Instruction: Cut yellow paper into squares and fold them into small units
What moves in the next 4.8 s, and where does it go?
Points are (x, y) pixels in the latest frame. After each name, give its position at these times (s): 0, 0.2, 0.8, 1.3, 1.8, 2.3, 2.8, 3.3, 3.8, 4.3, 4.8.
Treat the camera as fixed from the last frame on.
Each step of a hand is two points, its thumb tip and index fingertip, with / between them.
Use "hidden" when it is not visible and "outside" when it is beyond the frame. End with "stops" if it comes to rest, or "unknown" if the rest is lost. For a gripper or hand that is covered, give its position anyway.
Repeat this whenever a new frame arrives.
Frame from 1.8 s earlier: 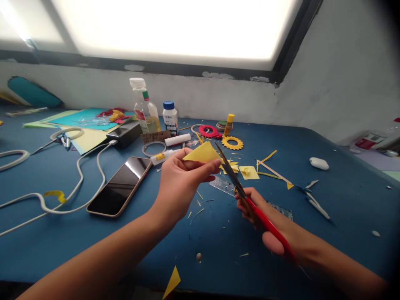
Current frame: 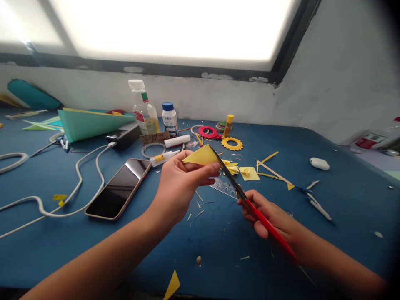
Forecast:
small yellow paper square: (202, 156) (202, 155) (203, 154) (205, 157) (205, 157) (205, 158) (214, 159) (229, 175) (240, 195) (217, 215) (215, 219)
scissors with red and yellow handles: (246, 201) (246, 200) (247, 201) (247, 201) (246, 202) (244, 202) (236, 199) (227, 196) stops
left hand: (221, 169)/(208, 158) (223, 167)/(212, 156) (217, 156)/(213, 156) (219, 160)/(215, 161) (219, 159)/(216, 160) (221, 159)/(217, 158) (229, 164)/(225, 162) (230, 173)/(236, 173) (242, 191)/(241, 190) (216, 208)/(212, 213) (203, 219)/(214, 225)
right hand: (244, 215)/(239, 209) (245, 213)/(240, 209) (267, 234)/(236, 211) (261, 239)/(235, 210) (239, 218)/(237, 211) (247, 214)/(242, 216) (237, 209)/(236, 194) (250, 190)/(241, 184) (248, 193)/(244, 182) (225, 211)/(219, 201) (225, 218)/(215, 216)

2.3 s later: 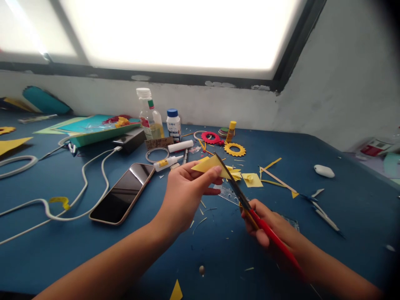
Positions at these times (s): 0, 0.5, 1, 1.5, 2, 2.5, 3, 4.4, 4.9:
small yellow paper square: (209, 165) (218, 166) (233, 182) (244, 203) (220, 223) (218, 227) (218, 229) (216, 226) (215, 226)
scissors with red and yellow handles: (249, 210) (240, 206) (233, 202) stops
left hand: (225, 166)/(221, 165) (233, 171)/(229, 169) (234, 180)/(241, 181) (246, 198)/(245, 197) (220, 215)/(216, 220) (207, 227)/(217, 233) (209, 232)/(209, 235) (186, 217)/(209, 222) (195, 220)/(207, 218)
right hand: (252, 222)/(246, 225) (241, 217)/(240, 201) (254, 198)/(245, 192) (252, 200)/(248, 189) (229, 219)/(222, 208) (228, 226)/(219, 224) (225, 231)/(221, 229) (227, 229)/(229, 227) (224, 233)/(228, 228)

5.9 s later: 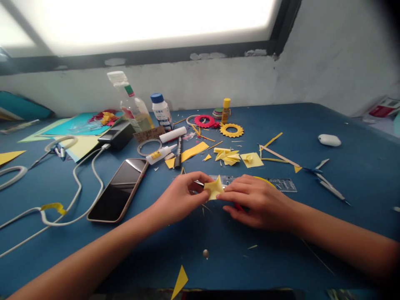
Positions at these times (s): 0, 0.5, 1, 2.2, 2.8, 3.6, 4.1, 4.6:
small yellow paper square: (214, 188) (216, 199) (215, 215) (216, 213) (217, 208) (236, 176) (244, 187) (247, 186)
left hand: (212, 194)/(214, 188) (205, 196)/(209, 198) (203, 210)/(213, 213) (187, 214)/(200, 215) (213, 206)/(215, 208) (239, 181)/(227, 168) (242, 187)/(243, 177) (235, 193)/(240, 191)
right hand: (227, 207)/(218, 202) (227, 196)/(217, 191) (225, 210)/(218, 212) (233, 220)/(236, 216) unknown

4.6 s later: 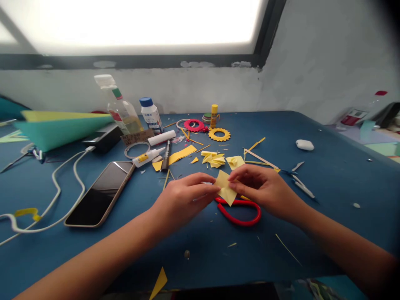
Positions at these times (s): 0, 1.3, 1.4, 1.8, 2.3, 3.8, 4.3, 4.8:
small yellow paper square: (226, 187) (203, 221) stops
left hand: (214, 194)/(220, 192) (191, 213)/(195, 218) (191, 215)/(196, 219) (187, 224)/(193, 223) (179, 221)/(182, 224) (179, 232)/(192, 219) (178, 233)/(189, 224) (191, 243)/(202, 228)
right hand: (230, 186)/(229, 182) (207, 212)/(201, 213) (210, 215)/(201, 213) (212, 221)/(203, 218) (212, 222)/(206, 219) stops

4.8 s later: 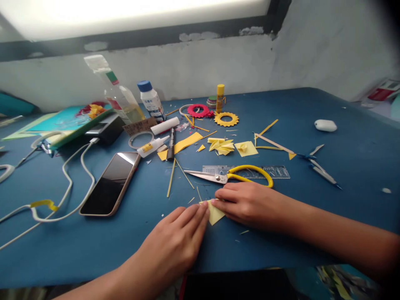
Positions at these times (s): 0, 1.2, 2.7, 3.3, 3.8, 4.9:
small yellow paper square: (214, 212) (213, 210) (213, 198) stops
left hand: (202, 231)/(212, 215) (189, 217)/(205, 208) (202, 216)/(213, 216) (201, 217)/(213, 214) (201, 216)/(212, 214) (190, 217)/(213, 213)
right hand: (220, 208)/(216, 206) (225, 206)/(228, 206) (218, 197)/(222, 202) stops

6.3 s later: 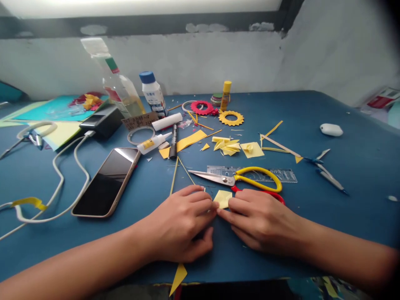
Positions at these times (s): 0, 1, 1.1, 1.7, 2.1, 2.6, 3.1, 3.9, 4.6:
small yellow paper square: (223, 199) (225, 202) (224, 205) (279, 249) (240, 191) (243, 211) (240, 202) (239, 203) (239, 206)
scissors with red and yellow handles: (238, 182) (243, 185) (244, 185) (268, 154) (299, 129) (295, 130) stops
thin pale stick: (279, 146) (279, 146) (279, 146) (279, 146) (279, 146) (277, 141) (256, 188) (251, 186) (250, 192)
left hand: (213, 228)/(220, 222) (211, 209)/(220, 204) (212, 208)/(219, 205) (269, 250)/(271, 238) (233, 191)/(239, 187) (234, 211)/(250, 208) (234, 229)/(249, 211) (234, 236)/(248, 214) (231, 236)/(250, 218)
right hand: (227, 218)/(222, 217) (245, 193)/(242, 184) (248, 195)/(243, 182) (267, 166)/(262, 147) (295, 127)/(295, 120) (275, 143)/(275, 145) (267, 188)/(255, 192) (250, 187)/(241, 189) (259, 194)/(248, 193)

